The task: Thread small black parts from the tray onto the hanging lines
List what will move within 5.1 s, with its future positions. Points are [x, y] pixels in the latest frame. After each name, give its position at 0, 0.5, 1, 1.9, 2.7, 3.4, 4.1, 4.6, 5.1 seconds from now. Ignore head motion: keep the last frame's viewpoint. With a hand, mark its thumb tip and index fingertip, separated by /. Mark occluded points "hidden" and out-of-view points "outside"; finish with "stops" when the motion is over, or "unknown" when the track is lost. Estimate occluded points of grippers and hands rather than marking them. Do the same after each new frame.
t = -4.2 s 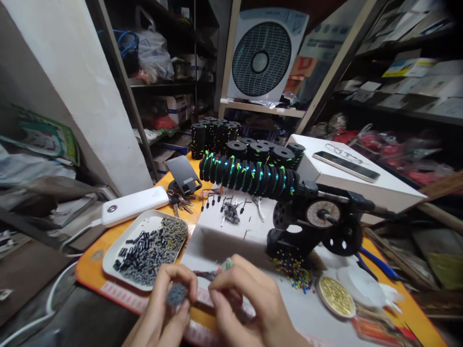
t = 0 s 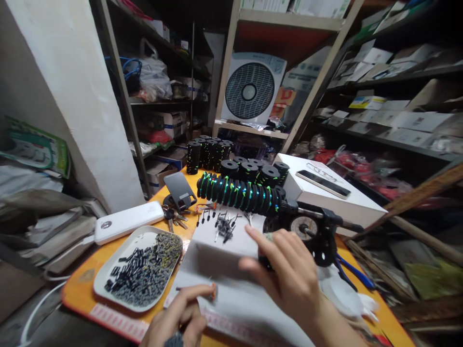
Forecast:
gray bead bundle on wires: hidden [191, 300] [181, 305] [161, 316] [174, 325] outside [171, 329] [172, 326] [180, 334]
pale green bead bundle on wires: [268, 237] [254, 277] [237, 323] [238, 268] [239, 273] [241, 277] [243, 274] [243, 274] [238, 278]
orange bead bundle on wires: [213, 290] [213, 290] [213, 290] [201, 287] [209, 292] [216, 309] [203, 293] [206, 297] [212, 301]
right hand: [243, 251]/[242, 232] [236, 314]/[231, 330] [236, 337]/[229, 342] [228, 291]/[222, 297] [226, 299]/[219, 301] [224, 302]/[220, 304] [231, 296]/[228, 303] [229, 295]/[225, 298] [226, 305]/[225, 312]

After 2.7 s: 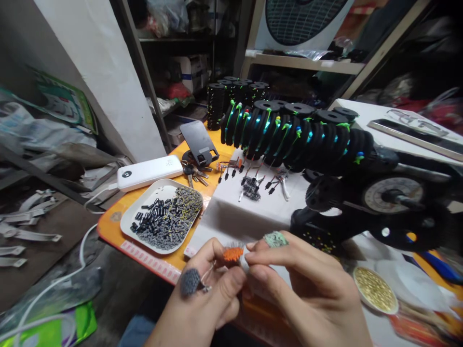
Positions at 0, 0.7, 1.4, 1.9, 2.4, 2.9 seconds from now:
gray bead bundle on wires: [190, 281] [218, 342] [186, 287] [187, 284] [198, 293] [200, 338]
pale green bead bundle on wires: [276, 240] [279, 246] [282, 243] [280, 242] [273, 245] [276, 254]
orange bead bundle on wires: [232, 254] [241, 271] [225, 255] [228, 260] [236, 265] [206, 317]
left hand: [252, 264]/[244, 272] [232, 272]/[242, 289] [241, 260]/[247, 305] [239, 268]/[245, 317] [254, 273]/[257, 308] [209, 303]/[220, 285]
right hand: [255, 266]/[246, 269] [254, 270]/[248, 272] [261, 263]/[258, 272] [258, 262]/[253, 265] [254, 272]/[253, 280] [255, 283]/[245, 286]

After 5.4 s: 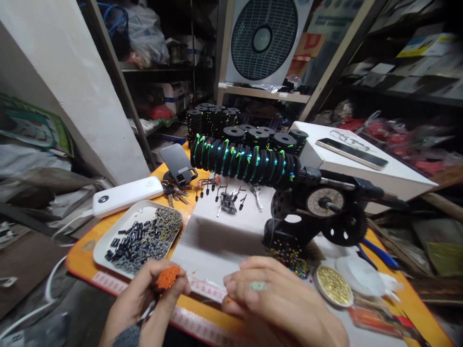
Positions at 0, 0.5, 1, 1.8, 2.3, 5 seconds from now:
gray bead bundle on wires: hidden [123, 338] [123, 338] [146, 326] [166, 299] hidden
pale green bead bundle on wires: [258, 286] [260, 299] [255, 290] [249, 278] [252, 249] [236, 268]
orange bead bundle on wires: hidden [165, 276] [165, 274] [178, 267] [195, 242] [195, 242]
right hand: [236, 299]/[227, 299] [229, 317]/[221, 317] unknown

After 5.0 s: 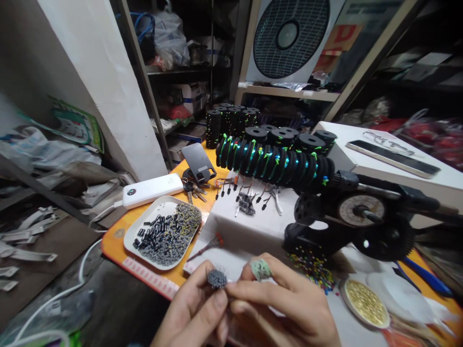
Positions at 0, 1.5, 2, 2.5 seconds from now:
gray bead bundle on wires: hidden [177, 219] [160, 256] [193, 293]
pale green bead bundle on wires: [260, 269] hidden hidden [276, 276]

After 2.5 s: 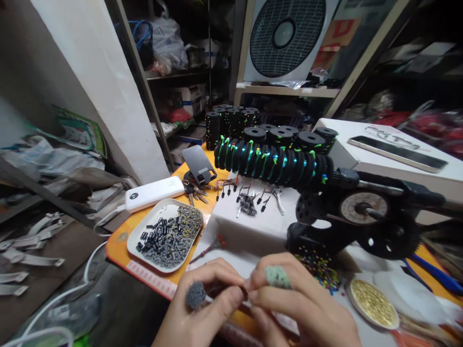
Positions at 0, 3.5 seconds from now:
gray bead bundle on wires: [195, 295] [170, 300]
pale green bead bundle on wires: [278, 278] [242, 282]
left hand: [244, 289]/[248, 302] [216, 272]/[207, 248]
right hand: [257, 303]/[252, 313] [234, 300]/[226, 298]

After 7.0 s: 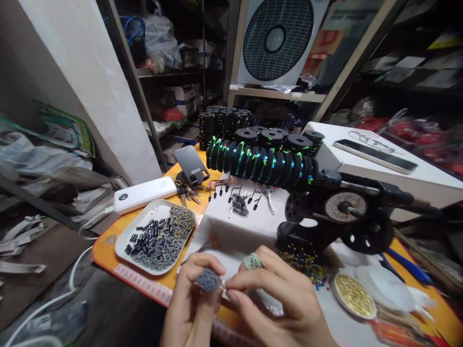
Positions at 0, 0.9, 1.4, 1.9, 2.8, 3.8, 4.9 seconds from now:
gray bead bundle on wires: hidden [192, 243] [188, 248] [197, 286] [174, 288] [175, 285] [218, 263]
pale green bead bundle on wires: [252, 262] [261, 263] [272, 248] [269, 254] [267, 247] [256, 265] [269, 251]
orange bead bundle on wires: [213, 240] [213, 240] [221, 246] [231, 272] [202, 271] [203, 267] [230, 261]
right hand: [237, 287]/[228, 294] [244, 283]/[237, 290] [251, 269]/[246, 274] [248, 274]/[239, 273] [252, 273]/[247, 286] [246, 286]/[234, 294] [247, 276]/[240, 279]

